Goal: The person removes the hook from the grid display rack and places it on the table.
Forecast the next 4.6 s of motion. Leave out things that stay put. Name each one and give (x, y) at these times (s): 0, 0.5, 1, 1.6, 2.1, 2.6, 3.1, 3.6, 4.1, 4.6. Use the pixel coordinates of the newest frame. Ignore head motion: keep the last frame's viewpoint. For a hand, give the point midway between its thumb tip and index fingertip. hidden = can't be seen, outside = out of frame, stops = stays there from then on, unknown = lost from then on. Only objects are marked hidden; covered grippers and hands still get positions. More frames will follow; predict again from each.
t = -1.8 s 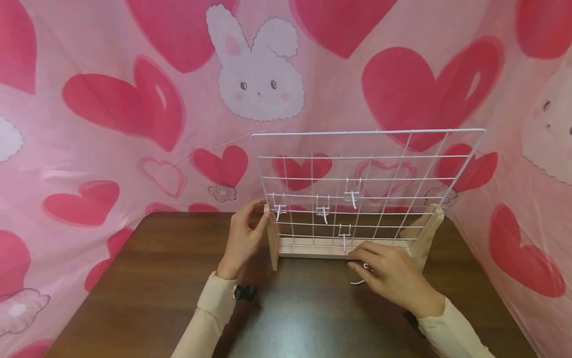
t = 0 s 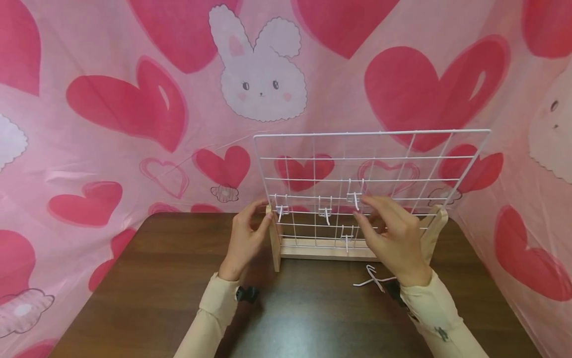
white wire hook: (356, 195) (356, 195) (355, 194) (356, 193) (357, 188) (359, 190) (357, 200) (353, 208) (351, 220) (349, 230)
right hand: (358, 207) (354, 205) (356, 203) (358, 200) (360, 194) (363, 199) (359, 209) (354, 217) (352, 229) (349, 239)

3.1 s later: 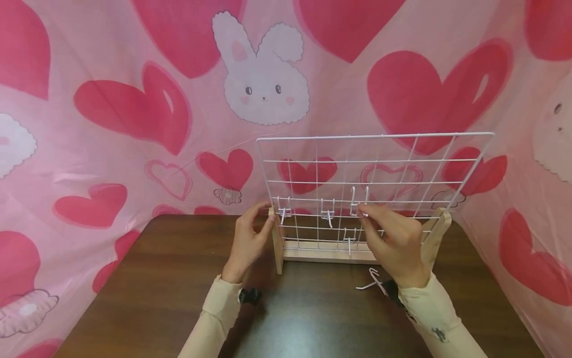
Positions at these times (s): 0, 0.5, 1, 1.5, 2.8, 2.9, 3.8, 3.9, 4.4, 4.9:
white wire hook: (359, 203) (355, 211) (353, 222) (351, 233) (349, 255) (348, 256) (347, 269) (346, 270) (345, 278) (344, 282)
white wire hook: (375, 281) (375, 281) (375, 281) (375, 281) hidden hidden (398, 269) (398, 271) (400, 279) (400, 279)
right hand: (361, 212) (356, 220) (355, 232) (352, 242) (351, 264) (351, 265) (350, 279) (351, 281) (352, 284) (349, 287)

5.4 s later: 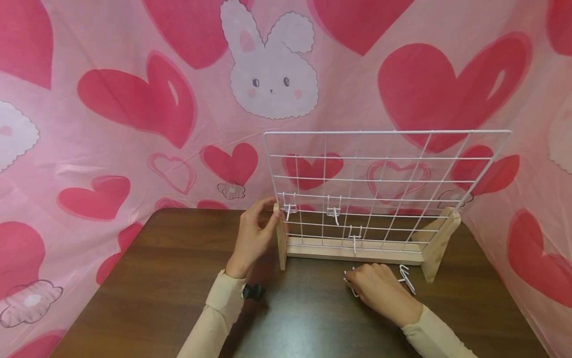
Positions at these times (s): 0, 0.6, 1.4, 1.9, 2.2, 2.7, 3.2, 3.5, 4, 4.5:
right hand: (354, 288) (350, 289) (356, 292) (346, 292) (345, 292) (336, 283) (341, 267) (343, 256) (344, 236) (339, 223)

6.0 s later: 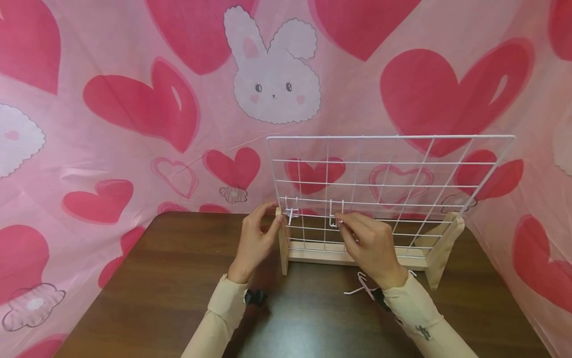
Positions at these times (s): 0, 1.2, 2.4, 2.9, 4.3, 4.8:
white wire hook: (363, 285) (363, 285) (388, 278) (388, 283) stops
white wire hook: (336, 216) (337, 219) (325, 255) (328, 259) (333, 281) (334, 282)
right hand: (337, 221) (339, 227) (326, 262) (327, 266) (337, 282) (340, 285)

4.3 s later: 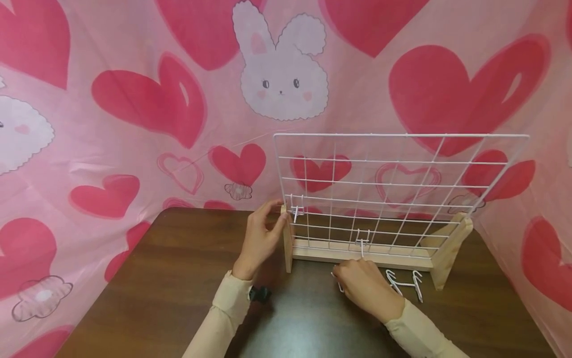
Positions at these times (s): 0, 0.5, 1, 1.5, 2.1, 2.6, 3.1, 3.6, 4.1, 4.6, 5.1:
right hand: (342, 281) (345, 284) (340, 285) (339, 289) (341, 290) (334, 290) (326, 293) (319, 287) (314, 268) (316, 244) (312, 237)

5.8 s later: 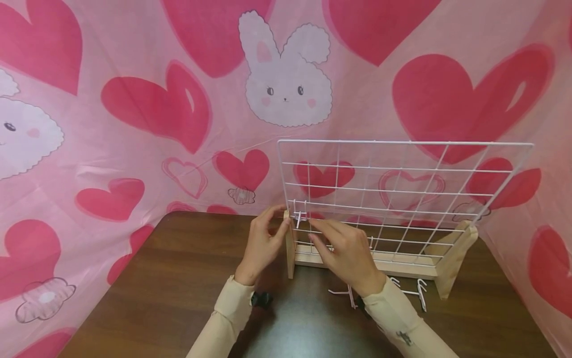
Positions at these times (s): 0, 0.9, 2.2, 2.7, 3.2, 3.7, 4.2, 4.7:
white wire hook: (299, 215) (299, 215) (300, 215) (300, 214) (300, 209) (299, 207) (302, 220) (309, 236)
right hand: (309, 231) (302, 227) (297, 225) (297, 222) (297, 216) (297, 215) (300, 228) (307, 245)

